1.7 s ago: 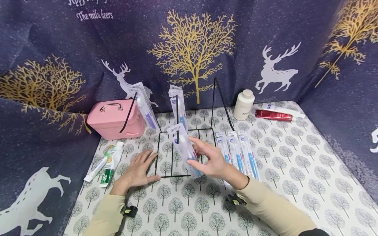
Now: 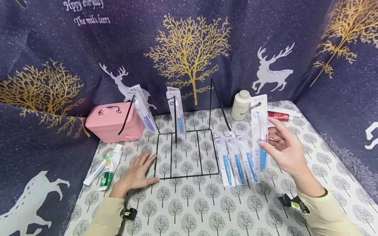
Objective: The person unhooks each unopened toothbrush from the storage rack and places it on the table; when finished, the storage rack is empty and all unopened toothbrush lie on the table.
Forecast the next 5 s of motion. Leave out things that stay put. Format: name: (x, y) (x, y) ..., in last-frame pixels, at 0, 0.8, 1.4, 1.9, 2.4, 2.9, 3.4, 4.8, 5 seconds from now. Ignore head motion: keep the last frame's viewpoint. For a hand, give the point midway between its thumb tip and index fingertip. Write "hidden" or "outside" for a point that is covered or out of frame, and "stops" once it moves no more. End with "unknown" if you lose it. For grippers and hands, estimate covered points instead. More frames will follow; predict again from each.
packaged blue toothbrush: (260, 133) (260, 147) (260, 153) (258, 154) (258, 155) (255, 152) stops
right hand: (265, 132) (259, 138) (259, 144) (258, 146) (259, 150) (259, 148) (242, 144) (186, 121) (181, 116)

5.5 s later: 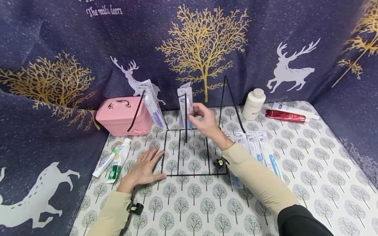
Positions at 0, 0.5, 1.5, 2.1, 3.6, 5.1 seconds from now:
packaged blue toothbrush: (187, 110) (187, 113) (188, 121) (190, 136) (193, 163) (253, 148)
right hand: (188, 112) (190, 112) (191, 119) (192, 132) (195, 160) (259, 145)

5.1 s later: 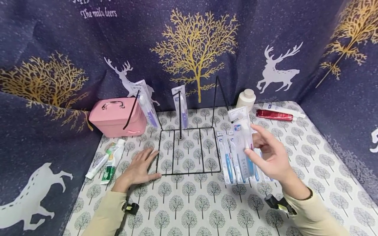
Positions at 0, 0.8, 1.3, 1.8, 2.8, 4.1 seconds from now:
packaged blue toothbrush: (244, 144) (262, 138) (267, 144) (271, 150) (274, 152) (272, 153)
right hand: (249, 140) (264, 130) (266, 133) (269, 138) (272, 141) (271, 142)

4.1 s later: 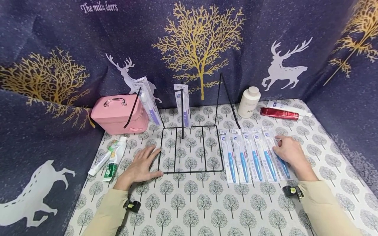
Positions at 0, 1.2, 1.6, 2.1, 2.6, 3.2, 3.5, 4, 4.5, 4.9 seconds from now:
packaged purple toothbrush: (183, 106) (183, 106) (183, 106) (183, 106) (183, 106) (183, 106) (184, 107) (184, 108) (184, 110) (184, 115)
right hand: (276, 142) (237, 131) (218, 126) (202, 118) (190, 110) (185, 114) (185, 115) (188, 111) (189, 113) (188, 118)

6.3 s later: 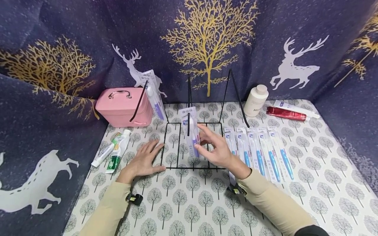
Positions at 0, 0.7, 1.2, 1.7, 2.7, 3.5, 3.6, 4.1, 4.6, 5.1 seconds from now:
packaged purple toothbrush: (191, 132) (192, 138) (191, 143) (193, 150) (232, 156) (291, 124) (291, 125) (291, 140) (296, 149) (298, 154)
right hand: (196, 137) (197, 142) (198, 148) (200, 153) (238, 160) (297, 130) (299, 129) (295, 133) (296, 141) (298, 143)

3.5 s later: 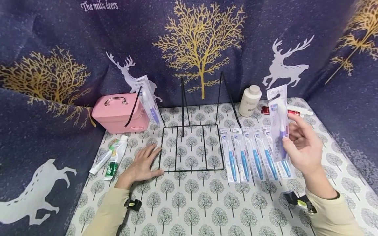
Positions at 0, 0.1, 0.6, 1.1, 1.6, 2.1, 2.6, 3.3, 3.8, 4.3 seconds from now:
packaged purple toothbrush: (279, 122) (280, 122) (283, 137) (289, 146) (292, 151) stops
right hand: (287, 128) (290, 127) (287, 131) (290, 138) (292, 141) (292, 144) (294, 149) (291, 147) (272, 143) (244, 139)

